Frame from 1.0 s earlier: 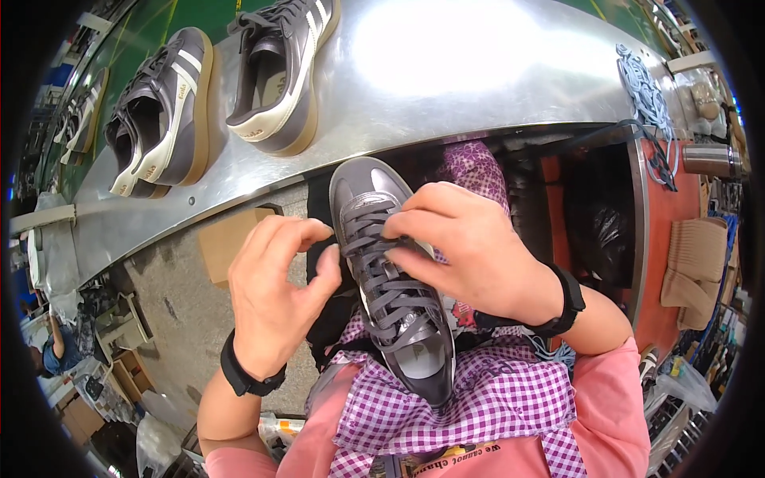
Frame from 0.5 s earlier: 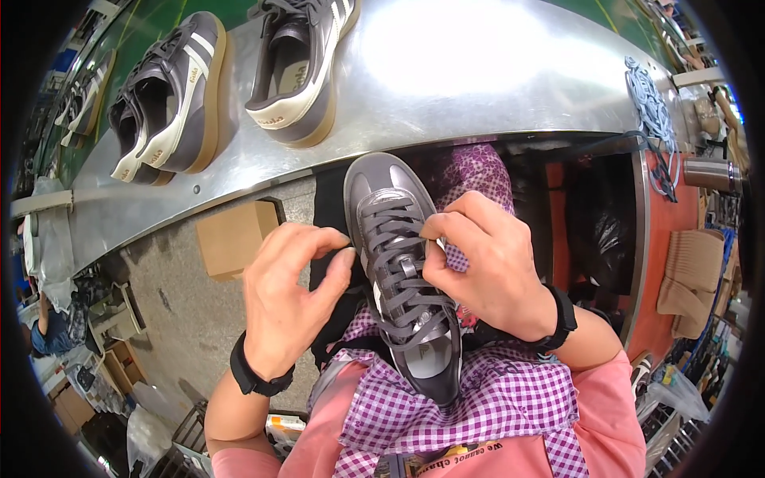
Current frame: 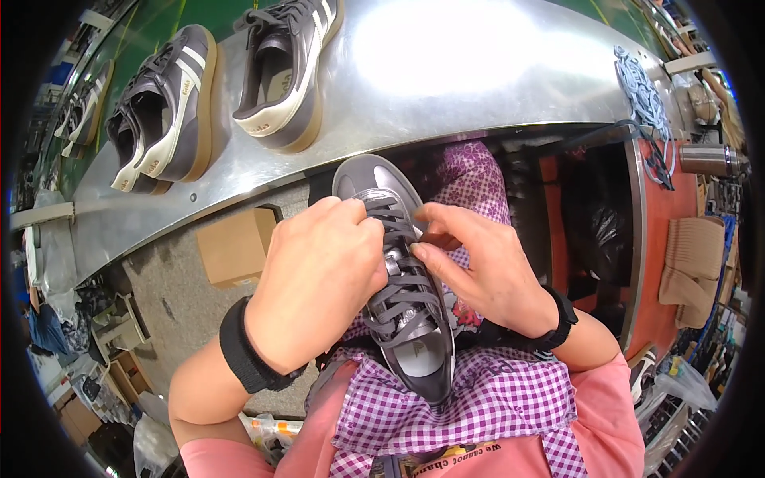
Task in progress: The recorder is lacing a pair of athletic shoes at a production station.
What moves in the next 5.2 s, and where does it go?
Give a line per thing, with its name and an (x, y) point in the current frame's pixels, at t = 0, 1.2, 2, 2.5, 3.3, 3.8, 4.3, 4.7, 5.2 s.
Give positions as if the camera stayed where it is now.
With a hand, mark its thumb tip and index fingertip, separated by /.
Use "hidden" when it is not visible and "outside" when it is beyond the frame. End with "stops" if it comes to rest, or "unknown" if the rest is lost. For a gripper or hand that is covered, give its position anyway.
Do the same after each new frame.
left hand: (363, 258)/(364, 250) (356, 256)/(344, 251) (330, 272)/(324, 252) (373, 283)/(369, 271) (403, 339)/(370, 293) (403, 353)/(421, 344) (408, 354)/(427, 342) (372, 316)/(379, 305) (361, 277)/(374, 262)
right hand: (420, 253)/(422, 214) (406, 242)/(412, 244) (415, 259)/(417, 252) (409, 236)/(404, 251) (418, 256)/(425, 265) (423, 284)/(422, 264) (440, 281)/(431, 266) (431, 261)/(438, 237) (421, 291)/(423, 271)

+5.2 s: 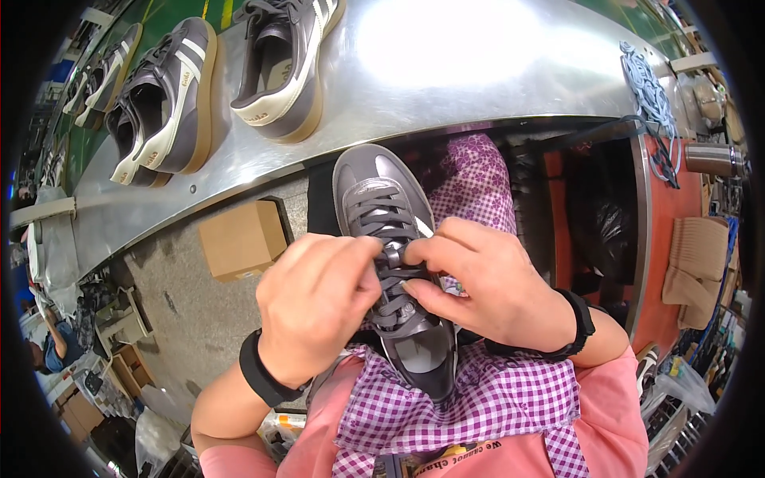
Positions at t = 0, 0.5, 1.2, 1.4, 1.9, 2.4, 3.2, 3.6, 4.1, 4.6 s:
left hand: (362, 270)/(376, 255) (367, 298)/(365, 277) (355, 279)/(365, 265) (355, 290)/(371, 269) (344, 296)/(350, 273) (380, 296)/(381, 283) (380, 322)/(353, 258) (387, 316)/(394, 294) (396, 326)/(365, 285) (424, 410)/(385, 418)
right hand: (424, 285)/(426, 264) (424, 289)/(429, 268) (420, 289)/(422, 272) (426, 288)/(426, 272) (443, 273)/(439, 258) (427, 315)/(445, 243) (429, 311)/(423, 283) (436, 312)/(446, 248) (440, 313)/(449, 255) (444, 331)/(461, 322)

